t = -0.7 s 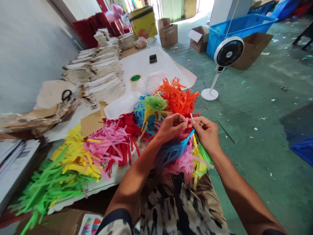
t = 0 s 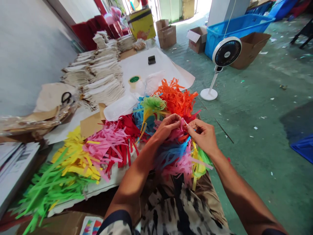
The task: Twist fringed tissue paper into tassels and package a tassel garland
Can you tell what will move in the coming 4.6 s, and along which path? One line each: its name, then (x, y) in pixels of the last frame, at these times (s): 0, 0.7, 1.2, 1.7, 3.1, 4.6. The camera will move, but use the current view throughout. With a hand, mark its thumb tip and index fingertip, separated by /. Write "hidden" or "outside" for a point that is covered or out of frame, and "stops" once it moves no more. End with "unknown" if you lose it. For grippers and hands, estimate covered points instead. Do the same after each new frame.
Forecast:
multicolored tassel garland bunch: (186, 157) (185, 158) (185, 158) (184, 158) (181, 152) (184, 158)
yellow paper tassel: (148, 114) (148, 114) (148, 114) (148, 114) (146, 118) (167, 137)
white ribbon string: (186, 123) (187, 125) hidden hidden (196, 116) hidden
left hand: (184, 122)/(181, 123) (190, 127)/(184, 123) (187, 122)/(185, 124) (188, 121)/(188, 120) (139, 121)/(142, 123) (185, 125)/(182, 130)
right hand: (187, 126)/(187, 131) (187, 127)/(189, 132) (188, 127)/(190, 133) (188, 123)/(186, 124) (194, 119)/(193, 121) (187, 122)/(187, 120)

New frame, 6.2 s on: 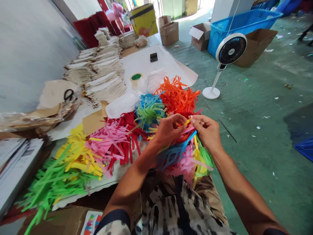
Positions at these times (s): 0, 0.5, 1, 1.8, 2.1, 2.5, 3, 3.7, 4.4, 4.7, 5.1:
multicolored tassel garland bunch: (187, 157) (185, 156) (185, 157) (185, 159) (185, 159) (185, 158) (182, 154) stops
yellow paper tassel: (169, 137) (167, 140) (167, 139) (170, 138) (170, 137) (162, 135) (164, 140) (162, 141) (164, 143) (163, 145) (162, 145)
light green paper tassel: (150, 112) (150, 112) (150, 112) (150, 112) (150, 112) (150, 112) (150, 108) (145, 109) (161, 124) stops
left hand: (187, 126)/(187, 124) (189, 127)/(184, 127) (186, 118)/(182, 123) (190, 120)/(186, 115) (191, 122)/(187, 123) (187, 118)/(185, 117) (158, 117)/(161, 116) (160, 112)/(161, 115) (185, 116)/(181, 117) (187, 121)/(183, 120) (186, 121)/(183, 120)
right hand: (190, 120)/(189, 118) (187, 122)/(187, 121) (185, 124)/(190, 117) (185, 125)/(190, 116) (185, 125)/(190, 117) (186, 121)/(187, 123) (188, 122)/(188, 126) (185, 122)/(185, 126) (186, 123)/(185, 125) (186, 120)/(187, 121) (187, 120)/(187, 121)

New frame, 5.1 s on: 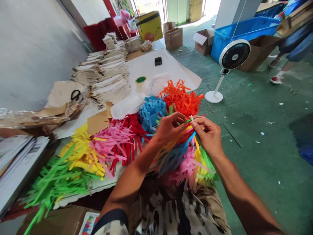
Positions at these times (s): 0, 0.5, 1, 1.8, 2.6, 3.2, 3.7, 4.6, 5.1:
multicolored tassel garland bunch: (186, 159) (185, 159) (184, 158) (187, 159) (187, 157) (187, 157) (188, 157) (202, 167) (213, 222)
light green paper tassel: (171, 125) (171, 126) (169, 125) (173, 127) (175, 128) (177, 131) (178, 131) hidden hidden
white ribbon string: (192, 119) (190, 121) (188, 121) hidden hidden hidden hidden (200, 124) (216, 151)
left hand: (190, 124)/(187, 123) (191, 125)/(186, 123) (189, 121)/(183, 119) (192, 119)/(190, 119) (194, 125)/(187, 121) (193, 121)/(190, 122) (195, 120)/(194, 119) (215, 156)/(209, 143) (219, 178)/(215, 164)
right hand: (191, 123)/(191, 124) (191, 124)/(190, 125) (190, 126)/(188, 128) (192, 124)/(192, 127) (194, 123)/(193, 127) (194, 124)/(193, 126) (195, 123)/(194, 126) (199, 130)/(200, 134) (218, 152)/(215, 162)

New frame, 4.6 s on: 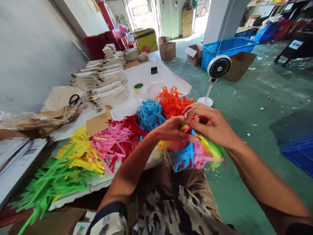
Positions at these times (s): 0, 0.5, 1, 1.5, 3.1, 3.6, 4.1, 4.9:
multicolored tassel garland bunch: (188, 149) (195, 181) (167, 164) (156, 160) hidden hidden (20, 198) (143, 222)
white ribbon string: (185, 116) (191, 127) (179, 141) (168, 139) (208, 154) (199, 163) (175, 183) (172, 171)
left hand: (198, 140)/(195, 133) (200, 153)/(199, 147) (166, 143)/(175, 134) (171, 151)/(169, 143) unknown
right hand: (185, 120)/(186, 124) (192, 127)/(192, 135) (180, 136)/(186, 144) (168, 127)/(175, 135) (310, 169)/outside unknown

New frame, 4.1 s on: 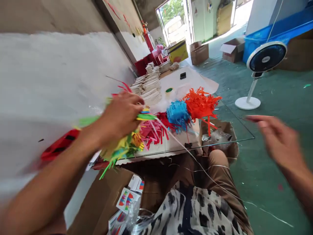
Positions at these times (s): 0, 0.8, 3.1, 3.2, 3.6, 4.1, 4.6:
multicolored tassel garland bunch: (120, 131) (165, 169) (162, 182) (168, 187) (171, 171) (176, 165) (156, 145)
white ribbon string: (188, 152) (185, 141) (172, 154) (178, 156) (185, 156) (194, 155) (173, 131)
left hand: (137, 115)/(140, 112) (175, 165)/(177, 161) unknown

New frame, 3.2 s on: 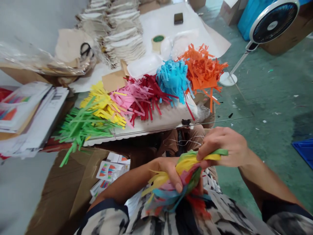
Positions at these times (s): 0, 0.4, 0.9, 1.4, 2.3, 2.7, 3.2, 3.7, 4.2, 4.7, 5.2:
multicolored tassel garland bunch: (180, 181) (181, 160) (183, 149) (158, 127) (192, 142) (188, 142) (154, 122) (167, 160) (134, 115) (161, 143) (167, 139)
white ribbon string: (188, 140) (197, 139) (208, 137) (178, 104) (189, 122) (190, 127) (165, 131) (165, 148) (145, 129) (156, 140) (152, 140)
left hand: (180, 199)/(197, 191) (194, 170)/(196, 168) (197, 161)/(192, 156) (171, 123)/(168, 128) (175, 135)/(177, 139) (171, 133)/(174, 134) (160, 128)/(163, 127) (152, 150)/(156, 152) (137, 120)/(141, 118) (148, 134)/(150, 137) (160, 143)/(159, 141)
right hand: (198, 164)/(199, 163) (192, 132)/(194, 133) (187, 122)/(190, 121) (188, 115)/(187, 126) (205, 108)/(203, 113) (197, 122)/(198, 128) (178, 140)/(182, 146) (166, 141)/(173, 146) (157, 141)/(164, 143) (157, 130)/(163, 134) (152, 132)/(160, 133)

